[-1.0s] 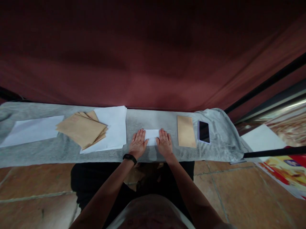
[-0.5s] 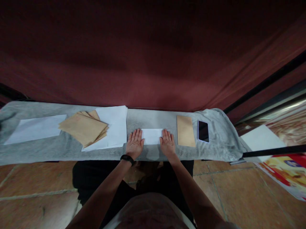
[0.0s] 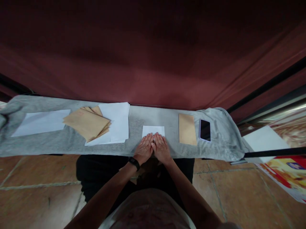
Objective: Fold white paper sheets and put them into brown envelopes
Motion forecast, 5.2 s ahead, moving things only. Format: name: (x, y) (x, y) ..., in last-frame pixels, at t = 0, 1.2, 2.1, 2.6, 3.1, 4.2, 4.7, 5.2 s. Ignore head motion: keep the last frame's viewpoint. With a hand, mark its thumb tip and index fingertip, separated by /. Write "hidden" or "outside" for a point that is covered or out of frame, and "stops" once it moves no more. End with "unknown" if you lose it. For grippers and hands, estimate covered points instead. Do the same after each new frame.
left hand: (152, 147)/(154, 137) (152, 138)/(154, 128) (149, 137)/(147, 128) (152, 144)/(150, 134) (150, 145)/(152, 135) (160, 141)/(159, 132) (153, 136)/(151, 128) (151, 137)/(150, 128)
right hand: (152, 145)/(154, 135) (152, 136)/(153, 129) (160, 135)/(164, 127) (160, 135)/(164, 128) (153, 144)/(156, 135) (161, 144)/(162, 135) (160, 141)/(161, 133) (154, 136)/(156, 128)

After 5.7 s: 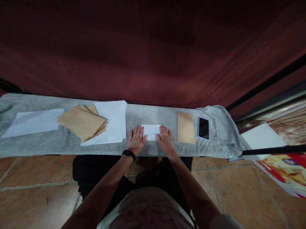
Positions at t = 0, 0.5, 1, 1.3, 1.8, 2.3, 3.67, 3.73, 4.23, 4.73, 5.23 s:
left hand: (145, 136)/(143, 127) (140, 137)/(138, 127) (149, 140)/(147, 131) (150, 137)/(148, 129) (154, 136)/(152, 127) (151, 137)/(152, 128) (143, 134)/(142, 129) (142, 134)/(142, 128) (143, 130)/(144, 124) (142, 134)/(143, 124) (150, 136)/(150, 129)
right hand: (157, 136)/(160, 127) (161, 135)/(163, 127) (157, 139)/(158, 131) (158, 139)/(160, 131) (158, 139)/(160, 131) (152, 135)/(153, 128) (158, 135)/(161, 127) (159, 135)/(161, 127) (155, 131)/(152, 128) unknown

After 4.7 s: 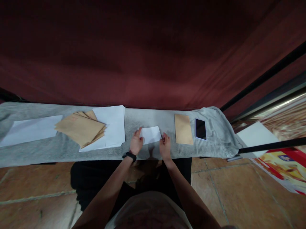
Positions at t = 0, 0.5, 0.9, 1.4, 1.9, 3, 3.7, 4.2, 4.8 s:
left hand: (141, 137)/(142, 127) (149, 138)/(149, 132) (147, 141)/(145, 132) (148, 140)/(146, 132) (160, 142)/(159, 133) (148, 137)/(144, 129) (148, 138)/(143, 129) (144, 138)/(139, 130) (146, 141)/(144, 133)

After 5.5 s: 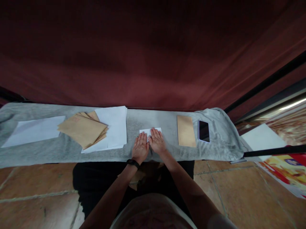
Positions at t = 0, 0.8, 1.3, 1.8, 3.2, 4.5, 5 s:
brown envelope: (83, 130) (81, 130) (81, 130) (112, 146) (139, 151) (149, 159) (149, 166)
left hand: (147, 144)/(146, 135) (102, 138)/(97, 134) (94, 140)/(96, 140) (133, 156)/(136, 149) (143, 160)/(148, 141) (147, 166)/(160, 154) (148, 176)/(159, 160)
right hand: (149, 138)/(151, 131) (156, 137)/(160, 130) (157, 137)/(160, 130) (133, 145)/(130, 144) (160, 151)/(157, 149) unknown

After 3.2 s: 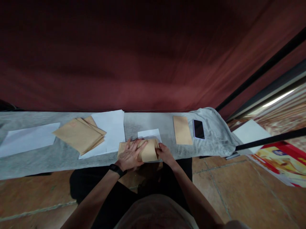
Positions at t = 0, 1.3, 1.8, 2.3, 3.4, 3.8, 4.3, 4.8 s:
folded white paper sheet: (149, 136) (149, 136) (149, 136) (149, 136) (154, 132) (159, 141) (156, 137) (155, 148)
brown envelope: (139, 151) (149, 159) (150, 164) (132, 160) (117, 162) (121, 160) (123, 159) (124, 159)
left hand: (143, 160)/(146, 142) (147, 166)/(159, 153) (149, 175)/(158, 158) (132, 166)/(136, 149) (120, 169)/(115, 152) (124, 167)/(120, 149) (128, 166)/(124, 147) (130, 166)/(126, 147)

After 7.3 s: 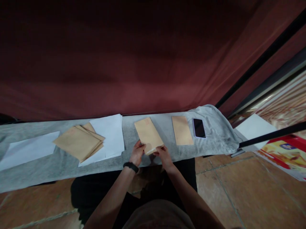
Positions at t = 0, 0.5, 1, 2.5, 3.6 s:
left hand: (147, 145)/(146, 141) (144, 144)/(143, 134) (154, 130)/(154, 123) (150, 158)/(155, 150) (146, 155)/(151, 151)
right hand: (155, 146)/(155, 146) (156, 147)/(152, 143) (155, 148)/(152, 143) (147, 131)/(146, 124) (151, 142)/(146, 137)

